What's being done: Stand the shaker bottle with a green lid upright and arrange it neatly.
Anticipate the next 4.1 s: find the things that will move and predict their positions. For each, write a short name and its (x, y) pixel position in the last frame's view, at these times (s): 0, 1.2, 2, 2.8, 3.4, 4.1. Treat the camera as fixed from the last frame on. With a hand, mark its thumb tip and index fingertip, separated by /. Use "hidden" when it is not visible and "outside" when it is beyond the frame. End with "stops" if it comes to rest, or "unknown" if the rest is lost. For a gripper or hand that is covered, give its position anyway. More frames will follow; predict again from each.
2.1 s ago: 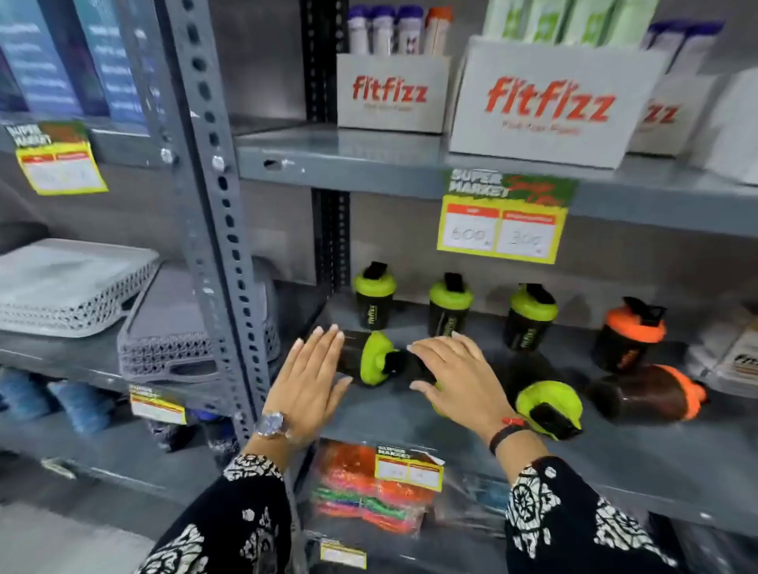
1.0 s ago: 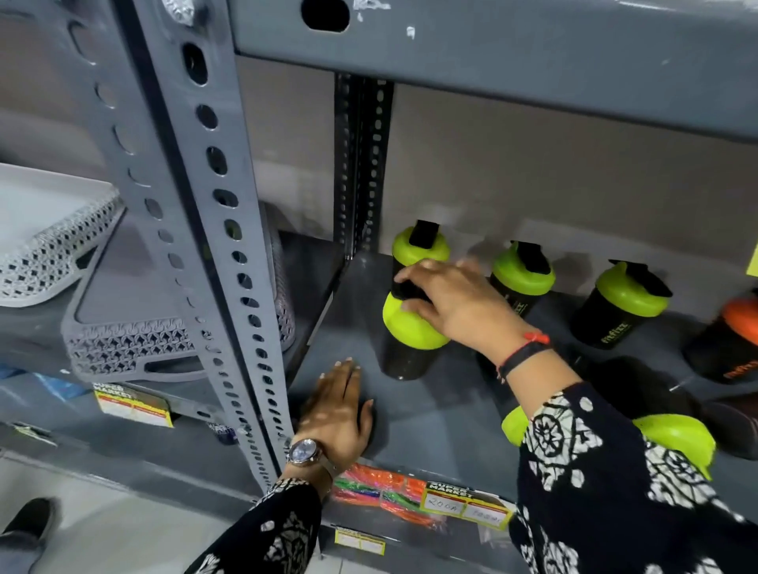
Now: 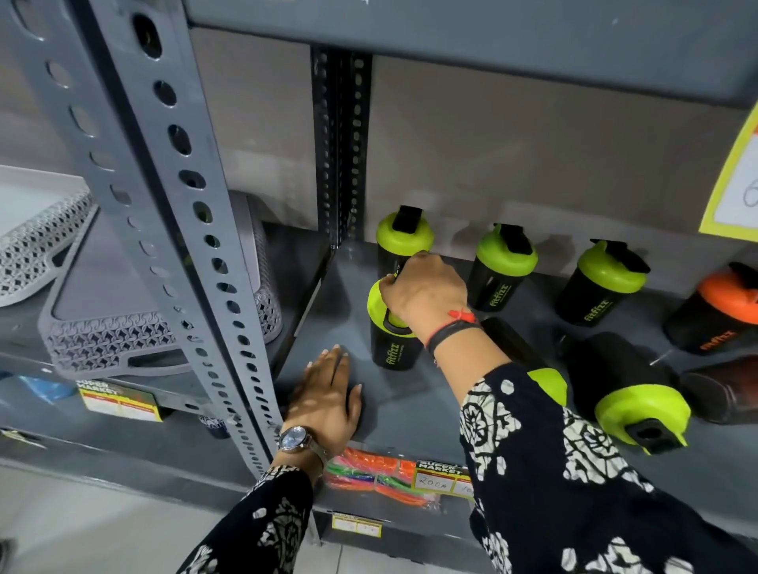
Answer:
black shaker bottle with green lid: (525, 365) (535, 349) (525, 355) stops
black shaker bottle with green lid: (625, 391) (625, 391) (625, 391) (637, 393) (672, 366) (631, 372)
left hand: (355, 385)/(341, 367) (462, 400)/(442, 378) (464, 400)/(443, 378) (582, 434)/(550, 405) (585, 435)/(546, 404) (590, 435)/(550, 402)
right hand: (390, 268)/(414, 265) (555, 347)/(558, 315) (529, 314)/(543, 283) (647, 455)/(671, 431) (702, 367)/(706, 344) (651, 335)/(654, 307)

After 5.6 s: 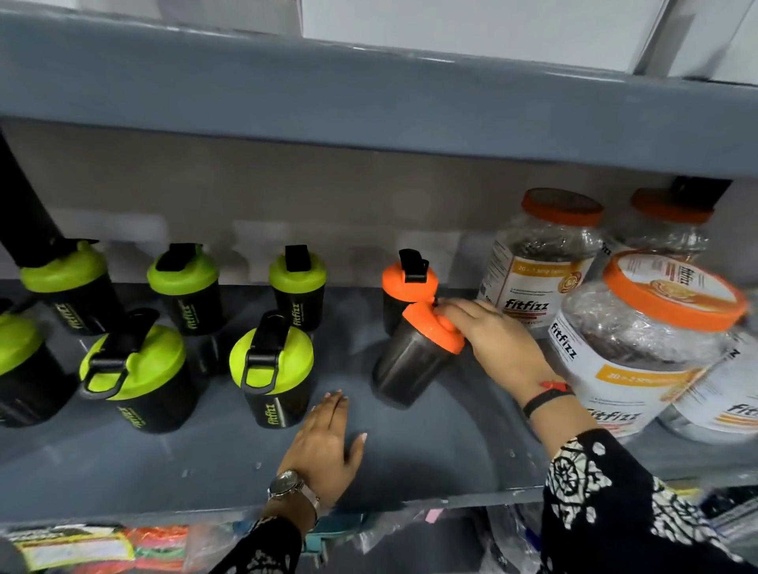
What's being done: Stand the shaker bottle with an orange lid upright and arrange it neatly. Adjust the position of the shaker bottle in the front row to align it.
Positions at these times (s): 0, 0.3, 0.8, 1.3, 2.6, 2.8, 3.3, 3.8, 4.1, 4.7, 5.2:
black shaker bottle with green lid: (275, 374) (275, 374) (275, 374) (275, 374) (286, 375) (289, 382) (287, 388) (279, 397) stops
black shaker bottle with orange lid: (417, 353) (409, 373) (407, 371) (402, 375) (415, 374) (426, 383) (426, 389) (427, 395) stops
left hand: (360, 435)/(340, 415) (360, 436)/(340, 418) (361, 432)/(341, 407) (359, 436)/(341, 418) (315, 415)/(271, 392) (319, 421)/(275, 398) (316, 434)/(268, 409) (308, 443)/(259, 415) (309, 444)/(259, 413) (239, 475)/(182, 440) (48, 432)/outside
right hand: (463, 332)/(435, 315) (450, 364)/(413, 350) (430, 351)/(385, 328) (380, 316)/(410, 307) (379, 413)/(423, 382) (389, 424)/(434, 389) (388, 433)/(434, 402) (388, 439)/(434, 412) (390, 438)/(434, 413) (338, 472)/(380, 454) (111, 437)/(209, 396)

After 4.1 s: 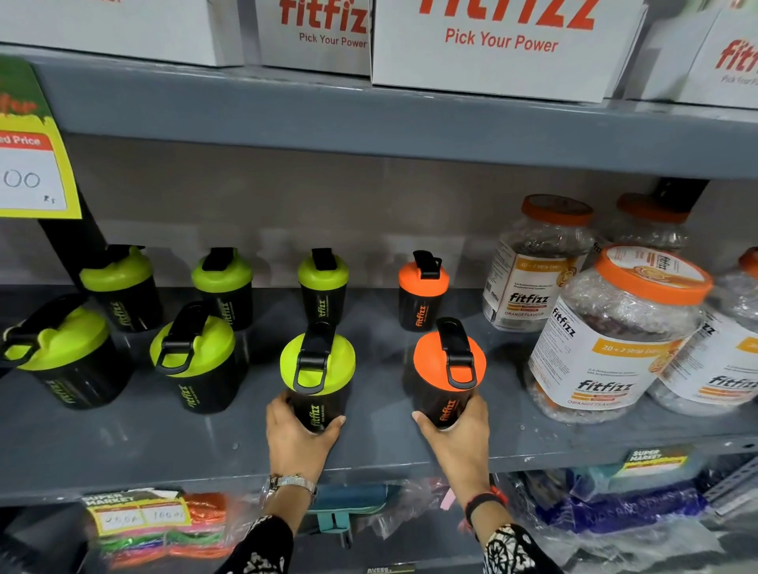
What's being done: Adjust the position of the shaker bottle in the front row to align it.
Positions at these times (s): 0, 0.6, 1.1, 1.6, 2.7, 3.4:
black shaker bottle with green lid: (68, 356) (68, 356) (68, 356) (81, 360) (57, 384) (50, 389)
black shaker bottle with green lid: (199, 360) (199, 360) (199, 360) (198, 360) (187, 382) (186, 382)
left hand: (342, 421)/(296, 395) (283, 447)/(232, 417) (112, 413)/(17, 394) (110, 396)/(66, 381) (89, 429)/(44, 410) (87, 432)/(36, 414)
right hand: (414, 415)/(452, 393) (374, 438)/(409, 423) (171, 414)/(252, 380) (172, 400)/(232, 374) (160, 427)/(220, 396) (159, 425)/(220, 394)

